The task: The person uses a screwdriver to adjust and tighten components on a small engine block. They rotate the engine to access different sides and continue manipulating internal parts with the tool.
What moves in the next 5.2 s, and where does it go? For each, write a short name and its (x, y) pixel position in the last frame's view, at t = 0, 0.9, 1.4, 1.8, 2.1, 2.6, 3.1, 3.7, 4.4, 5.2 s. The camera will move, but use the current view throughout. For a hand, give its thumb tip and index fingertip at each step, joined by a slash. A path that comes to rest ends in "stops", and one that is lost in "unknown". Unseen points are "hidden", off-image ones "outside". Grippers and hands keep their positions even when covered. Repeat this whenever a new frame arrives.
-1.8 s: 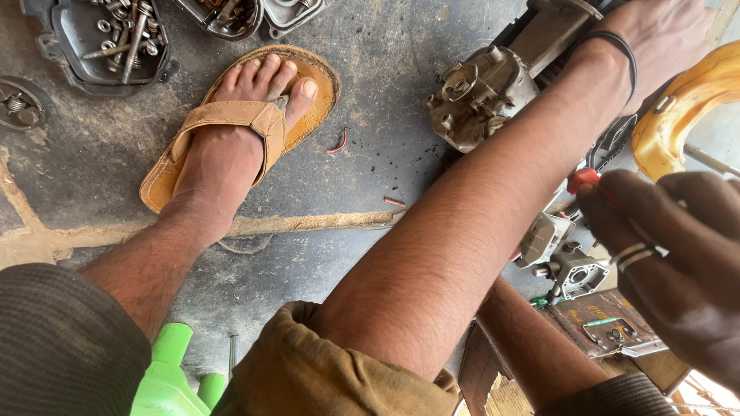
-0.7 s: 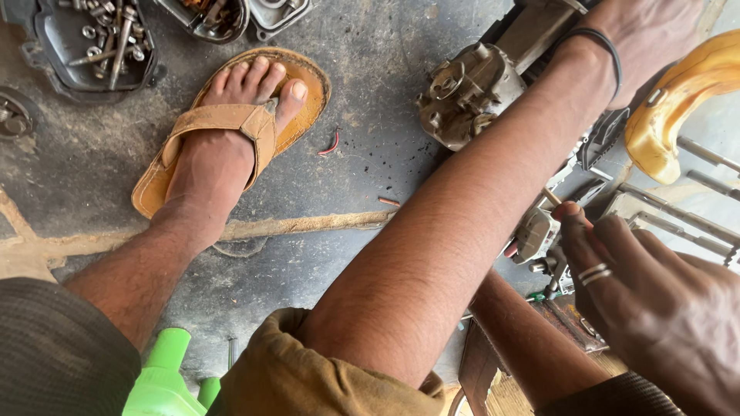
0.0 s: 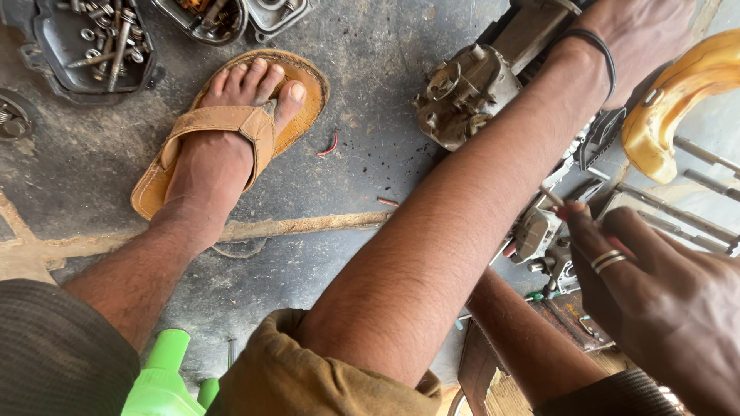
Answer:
red-handled screwdriver: (562, 208) (558, 202) (558, 202) (565, 211) (558, 229) (571, 215) (549, 228) (567, 207) (558, 218) (535, 235)
left hand: (241, 132)/(299, 85) (239, 132)/(306, 85) (228, 136)/(303, 84) (224, 144)/(297, 84) (227, 139)/(295, 84) (233, 135)/(296, 87) (236, 134)/(297, 85) (230, 140)/(298, 88) (234, 137)/(296, 86) (239, 134)/(294, 86)
right hand: (579, 257)/(568, 214) (579, 248)/(566, 204) (580, 244)/(569, 215) (576, 245)/(562, 202) (566, 262)/(557, 223) (578, 239)/(570, 207) (557, 253)/(551, 222) (587, 233)/(557, 214) (572, 237)/(559, 214) (566, 277)/(549, 244)

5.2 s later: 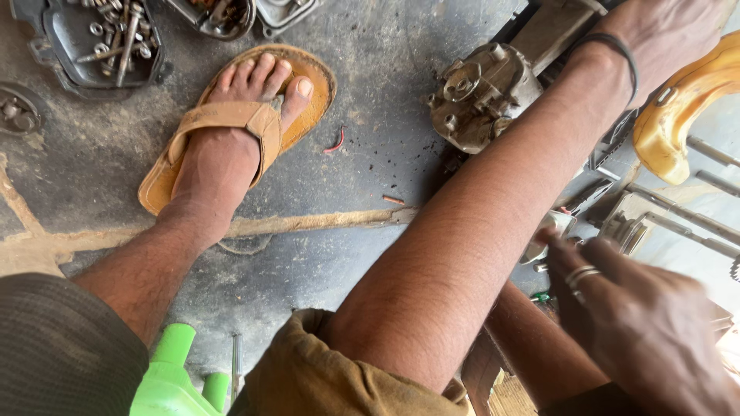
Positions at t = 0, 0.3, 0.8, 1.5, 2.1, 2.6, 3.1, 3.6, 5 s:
red-handled screwdriver: (546, 236) (574, 230) (576, 225) (564, 245) (567, 225) (536, 248) (642, 210) (640, 204) (619, 179)
left hand: (247, 129)/(304, 81) (239, 128)/(308, 81) (248, 127)/(307, 79) (254, 128)/(309, 82) (243, 137)/(305, 84) (249, 132)/(307, 84) (248, 132)/(307, 82) (241, 131)/(310, 87) (218, 152)/(300, 94)
right hand: (577, 279)/(560, 246) (588, 267)/(580, 237) (598, 282)/(585, 239) (566, 289)/(558, 248) (586, 282)/(573, 243) (561, 289)/(540, 254) (644, 247)/(653, 221) (664, 21)/(667, 25) (647, 15)/(642, 21)

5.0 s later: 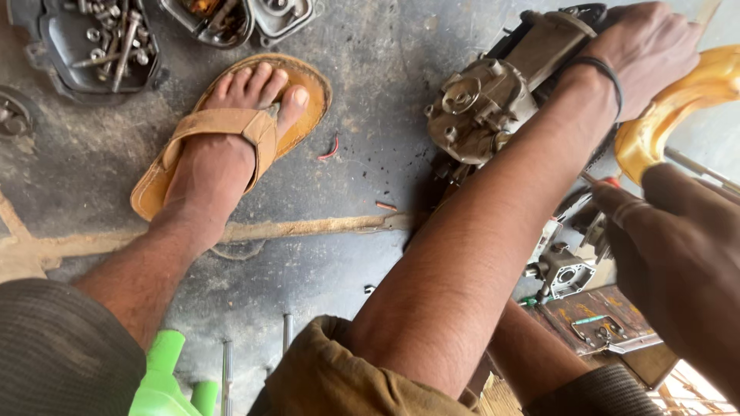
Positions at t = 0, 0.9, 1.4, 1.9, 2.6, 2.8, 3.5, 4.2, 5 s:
small metal engine block: (527, 105) (534, 105) (534, 107) (532, 111) (534, 116) (530, 127) (532, 127) (500, 132) (486, 127)
red-handled screwdriver: (608, 185) (615, 197) (615, 204) (603, 191) (653, 249) (632, 258) (637, 258) (625, 252) (559, 218)
left hand: (216, 149)/(302, 92) (233, 142)/(308, 86) (251, 126)/(311, 79) (243, 131)/(308, 87) (244, 138)/(316, 92) (257, 140)/(319, 96) (258, 147)/(310, 102) (613, 91)/(621, 82) (601, 102)/(574, 90)
right hand: (640, 28)/(635, 33) (646, 26)/(640, 30) (649, 26)/(644, 32) (654, 32)/(648, 32) (646, 193)/(641, 174) (654, 292)/(650, 264) (649, 280)/(645, 248) (621, 274)/(622, 255) (565, 238)/(558, 221)

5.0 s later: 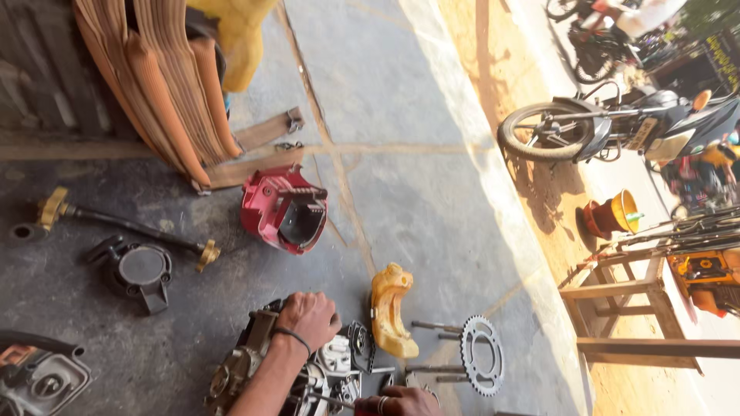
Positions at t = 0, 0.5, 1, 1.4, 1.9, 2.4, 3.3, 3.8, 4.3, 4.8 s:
small metal engine block: (275, 370) (286, 345) (297, 362) (291, 372) (292, 367) (293, 366) (291, 364) stops
red-handled screwdriver: (356, 406) (363, 411) outside outside outside outside outside outside outside outside
left hand: (336, 315)/(319, 316) (338, 313)/(323, 314) (351, 314)/(334, 315) (349, 312)/(337, 319) (351, 308)/(333, 318) (352, 308)/(335, 315) (351, 310)/(335, 312) (355, 315)/(337, 309) stops

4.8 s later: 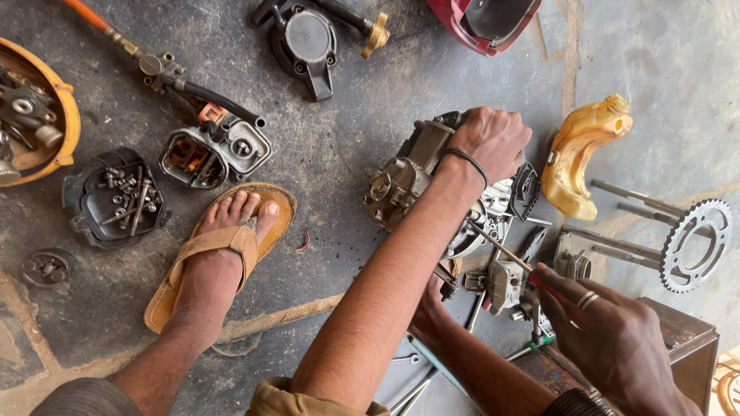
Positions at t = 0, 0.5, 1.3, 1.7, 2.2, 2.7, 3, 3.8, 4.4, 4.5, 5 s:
small metal engine block: (428, 187) (425, 190) (403, 198) (395, 189) (394, 186) (380, 192) (390, 190) (385, 190) (394, 189) (396, 183) (407, 166)
red-handled screwdriver: (533, 275) (530, 278) (526, 229) (519, 213) (510, 198) (456, 169) (462, 146) (455, 157) (481, 172) (485, 167) (488, 143)
left hand: (518, 151)/(497, 138) (514, 149)/(496, 139) (468, 124)/(436, 136) (435, 94)/(423, 103) (418, 89)/(413, 115) (341, 94)/(350, 135) (371, 115)/(330, 118) (363, 123)/(330, 131) (402, 183)/(358, 133) (410, 178)/(364, 125) (443, 145)/(401, 70)
right hand: (534, 297)/(534, 269) (530, 298)/(531, 273) (531, 252)/(515, 236) (515, 246)/(500, 228) (474, 241)/(487, 205) (397, 252)/(438, 174) (426, 212)/(445, 155) (422, 219)/(443, 170) (430, 232)/(461, 203) (431, 224)/(466, 197) (435, 206)/(472, 175)

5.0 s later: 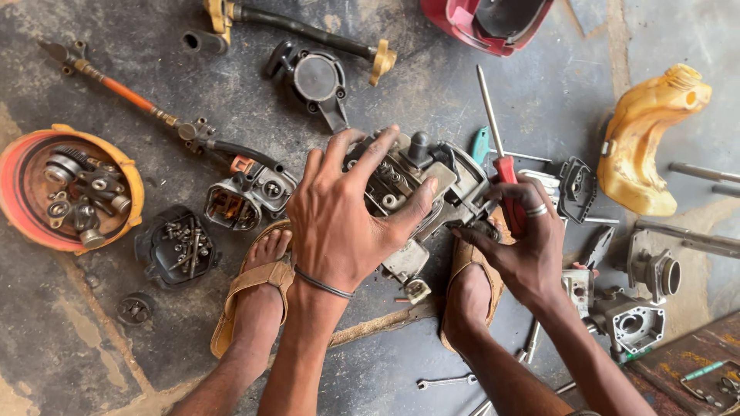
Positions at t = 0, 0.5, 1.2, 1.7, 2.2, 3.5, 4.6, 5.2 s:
small metal engine block: (414, 202) (456, 199) (485, 193) (489, 196) (490, 199) (487, 190) (483, 190) (483, 183)
red-handled screwdriver: (504, 163) (568, 176) (578, 298) (573, 281) (569, 294) (567, 292) (573, 257) (573, 265)
left hand: (435, 189)/(389, 120) (490, 177)/(448, 125) (520, 174)/(496, 142) (517, 180)/(498, 148) (521, 183)/(503, 149) (519, 171)/(498, 139) (506, 164)/(491, 135) (502, 157)/(489, 130)
right hand: (456, 232)/(491, 198) (549, 208)/(552, 203) (586, 320)/(592, 295) (587, 304)/(587, 273) (582, 308)/(585, 280) (579, 308)/(582, 280) (571, 283)/(568, 259) (575, 285)/(577, 260)

